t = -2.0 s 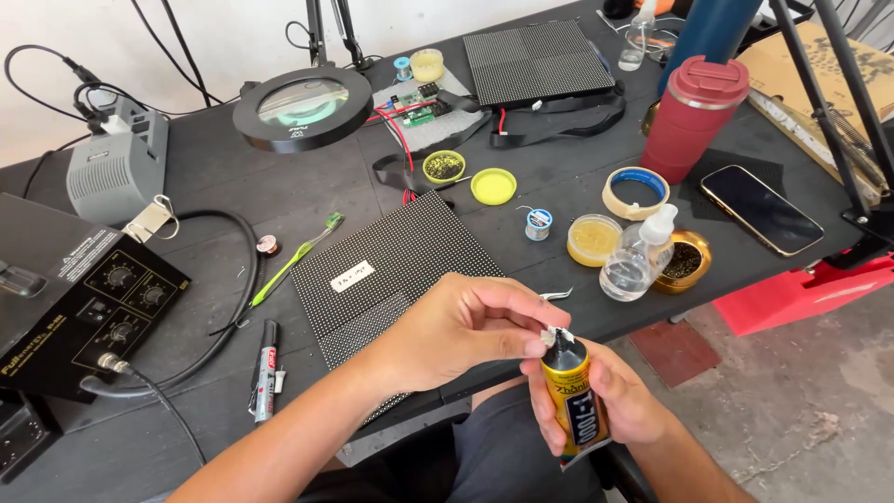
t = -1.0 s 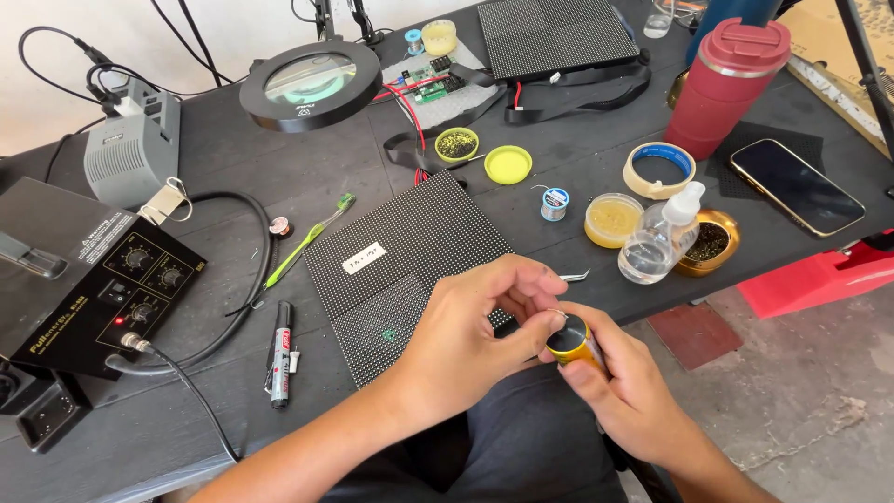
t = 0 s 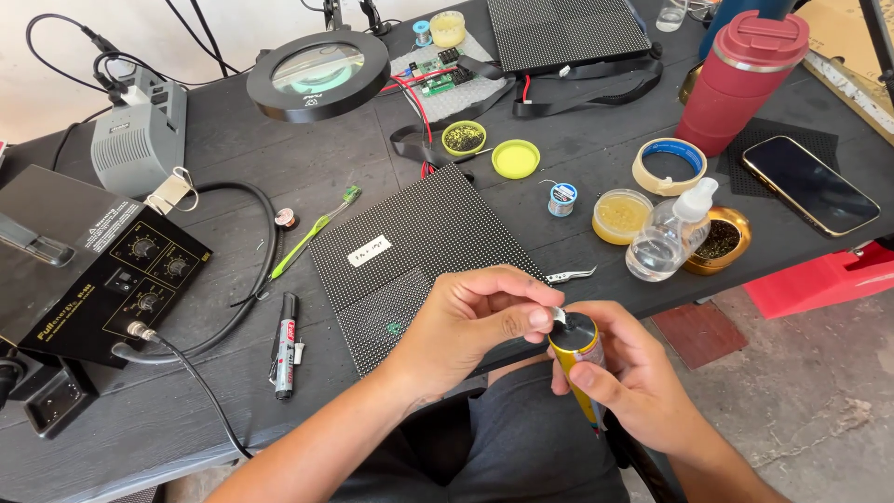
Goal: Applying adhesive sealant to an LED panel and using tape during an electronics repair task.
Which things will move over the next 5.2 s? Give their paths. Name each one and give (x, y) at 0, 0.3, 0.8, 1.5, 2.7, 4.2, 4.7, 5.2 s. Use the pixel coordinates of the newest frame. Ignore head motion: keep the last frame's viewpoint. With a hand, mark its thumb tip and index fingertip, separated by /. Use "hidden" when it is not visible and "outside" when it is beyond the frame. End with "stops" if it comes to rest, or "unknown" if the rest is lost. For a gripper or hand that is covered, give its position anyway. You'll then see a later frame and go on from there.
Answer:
yellow and silver adhesive tube: (581, 366) (579, 368) (586, 380) (579, 336) outside (235, 410) (242, 379) (267, 273)
small white scrap of tape: (557, 314) (559, 307) hidden hidden (520, 193) (520, 193) hidden hidden
left hand: (546, 318)/(560, 298) (547, 315)/(567, 287) (559, 328)/(565, 286) (552, 174)/(545, 181) outside (219, 440)/(202, 413) (206, 385)/(217, 354) (280, 262)/(284, 252)
right hand: (574, 366)/(558, 320) (576, 364)/(552, 323) (596, 355)/(537, 357) (562, 332)/(562, 300) outside (399, 405)/(407, 351) (383, 367)/(386, 341) (390, 360)/(401, 327)

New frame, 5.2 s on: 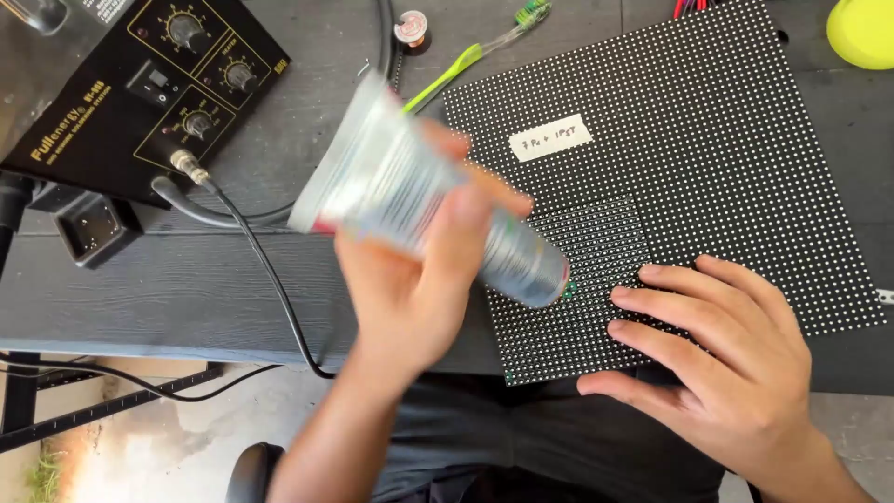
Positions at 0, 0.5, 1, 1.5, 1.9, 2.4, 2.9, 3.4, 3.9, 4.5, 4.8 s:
yellow and silver adhesive tube: (433, 203) (460, 195) (478, 197) (477, 199) (475, 197) (473, 199) (473, 200) (474, 203) (469, 200) stops
left hand: (473, 192)/(469, 157) (522, 188)/(509, 175) (530, 195)/(517, 178) (527, 197)/(522, 188) (526, 192)/(516, 202) (519, 199)/(491, 237) (520, 202)/(496, 224) (515, 204)/(482, 240) (511, 199)/(482, 231) (513, 196)/(495, 230) (515, 195)/(511, 185)

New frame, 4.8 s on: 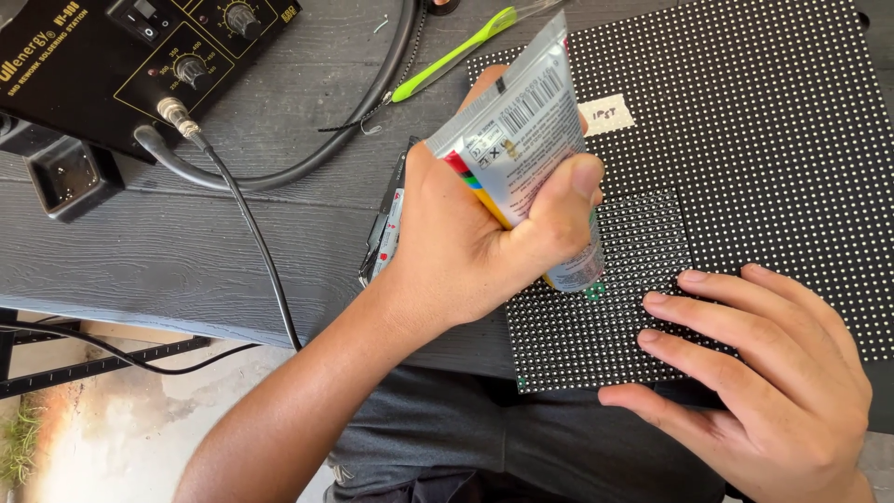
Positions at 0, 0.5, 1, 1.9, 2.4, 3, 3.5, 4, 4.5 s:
yellow and silver adhesive tube: (525, 162) (532, 170) (545, 189) (542, 194) (548, 202) (541, 202) (551, 210) (556, 212) (563, 217)
left hand: (587, 168)/(579, 156) (596, 179)/(577, 191) (610, 200)/(589, 158) (602, 209)/(585, 165) (611, 220)/(594, 169) (601, 219)/(590, 168) (602, 223)/(592, 159) (611, 228)/(606, 168) (618, 242)/(613, 189)

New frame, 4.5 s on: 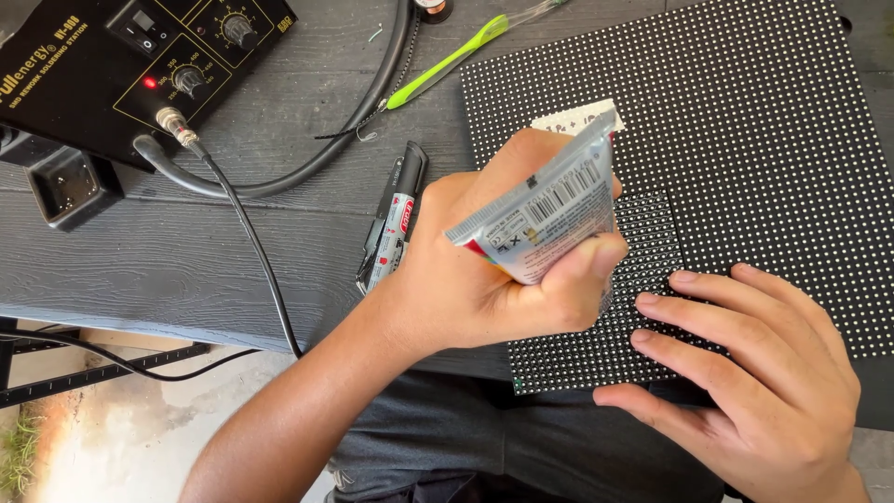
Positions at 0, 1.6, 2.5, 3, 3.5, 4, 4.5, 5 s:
yellow and silver adhesive tube: (549, 218) (541, 209) (551, 251) (553, 271) (555, 269) (562, 261) (557, 259) (556, 255)
left hand: (602, 241)/(597, 190) (595, 226)/(589, 172) (608, 257)/(604, 201) (613, 270)/(612, 220) (619, 269)/(612, 216) (624, 269)/(618, 210) (619, 261)/(615, 210) (620, 261)/(610, 208)

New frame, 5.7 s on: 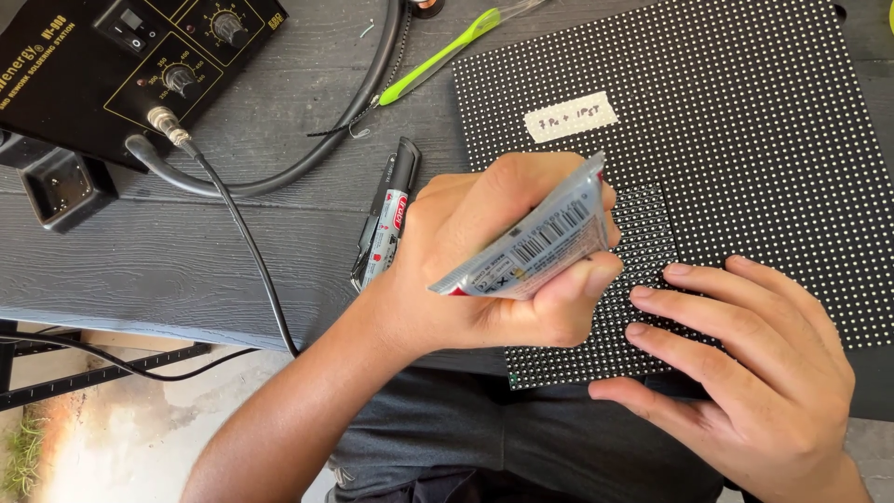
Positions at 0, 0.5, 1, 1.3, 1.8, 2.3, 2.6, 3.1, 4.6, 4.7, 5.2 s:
left hand: (604, 256)/(589, 192) (597, 257)/(595, 203) (606, 266)/(596, 203) (615, 262)/(607, 198) (617, 262)/(608, 192) (619, 267)/(608, 200) (616, 265)/(605, 197) (615, 263)/(606, 193) (608, 251)/(595, 186) (607, 250)/(593, 187) (605, 256)/(598, 196)

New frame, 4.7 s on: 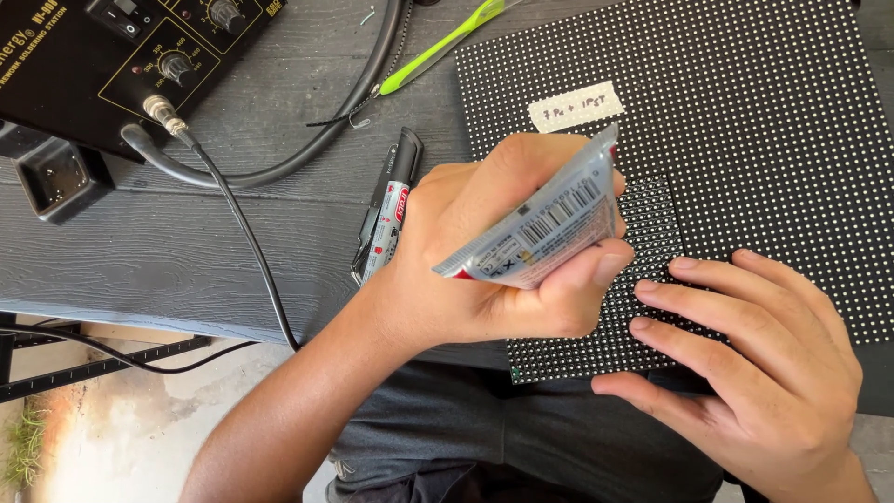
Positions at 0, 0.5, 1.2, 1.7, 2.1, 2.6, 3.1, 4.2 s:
yellow and silver adhesive tube: (545, 225) (552, 234) (555, 239) (556, 244) (553, 249) (557, 253) stops
left hand: (618, 245)/(604, 179) (615, 252)/(608, 189) (619, 255)/(608, 192) (621, 260)/(609, 195) (618, 258)/(607, 201) (615, 261)/(611, 203) (624, 271)/(621, 212) (622, 270)/(618, 209)

